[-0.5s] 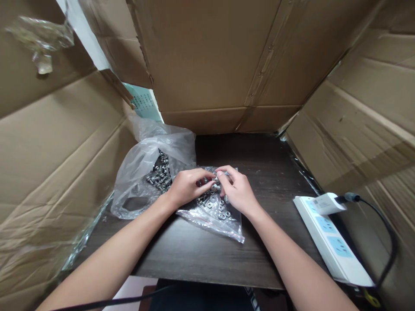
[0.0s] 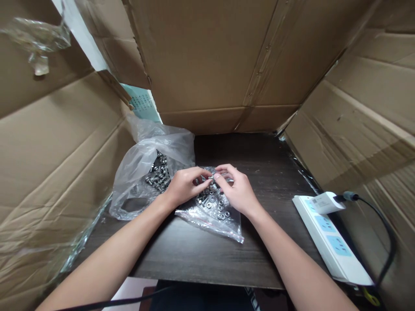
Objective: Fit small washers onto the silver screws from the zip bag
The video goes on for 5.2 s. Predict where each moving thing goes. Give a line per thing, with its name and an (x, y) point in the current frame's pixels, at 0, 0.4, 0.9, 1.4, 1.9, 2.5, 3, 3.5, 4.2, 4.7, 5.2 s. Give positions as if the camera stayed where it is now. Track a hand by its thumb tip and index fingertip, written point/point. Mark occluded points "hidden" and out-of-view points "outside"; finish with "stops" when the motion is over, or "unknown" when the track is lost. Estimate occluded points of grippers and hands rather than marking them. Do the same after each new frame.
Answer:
right hand: (214, 175)/(214, 172) (213, 177)/(214, 170) (214, 176)/(214, 169) (212, 177)/(213, 174) (217, 171)/(214, 171) (212, 176)/(210, 172) (217, 170)/(215, 174) (215, 173)/(216, 172) (214, 178)/(215, 172) (216, 173)/(212, 171) (226, 175)/(225, 161)

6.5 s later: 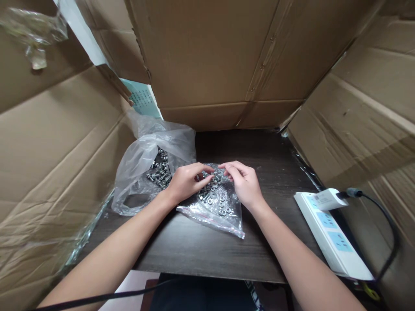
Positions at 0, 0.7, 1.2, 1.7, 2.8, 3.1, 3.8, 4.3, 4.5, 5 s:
right hand: (225, 165)/(218, 169) (231, 161)/(218, 167) (227, 163)/(217, 160) (220, 170)/(214, 165) (220, 172)/(210, 168) (216, 174)/(210, 167) (213, 175)/(218, 163) (213, 173)/(216, 163) (217, 166)/(217, 165) (215, 171)/(217, 163)

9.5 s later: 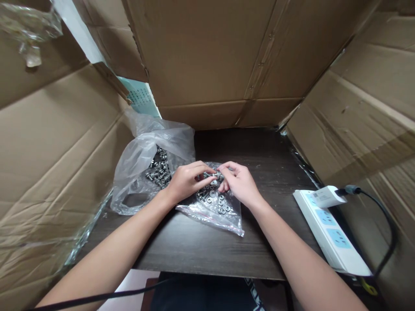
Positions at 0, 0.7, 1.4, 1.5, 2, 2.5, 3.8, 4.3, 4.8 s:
right hand: (216, 166)/(216, 170) (214, 169)/(212, 170) (213, 175)/(215, 166) (213, 174)/(216, 166) (219, 172)/(215, 158) (218, 173)/(217, 157) (215, 170)/(211, 170) (213, 169)/(212, 171) (212, 173)/(212, 167)

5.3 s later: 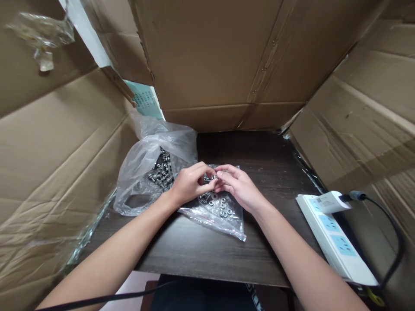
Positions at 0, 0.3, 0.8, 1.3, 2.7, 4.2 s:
right hand: (216, 173)/(215, 172) (216, 173)/(215, 170) (216, 170)/(215, 171) (217, 171)/(216, 168) (215, 174)/(216, 168) (217, 173)/(219, 164)

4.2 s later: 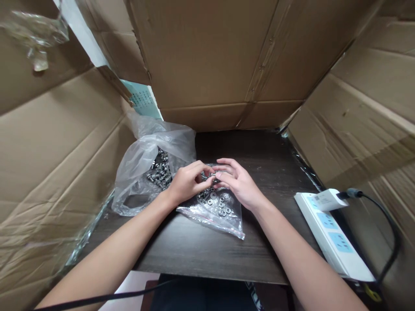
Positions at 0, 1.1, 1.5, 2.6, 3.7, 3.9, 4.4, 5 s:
right hand: (215, 172)/(217, 163) (212, 175)/(215, 163) (213, 174)/(215, 165) (216, 169)/(216, 168) (217, 169)/(215, 169) (212, 174)/(213, 174) (217, 166)/(214, 173) (214, 173)/(214, 169)

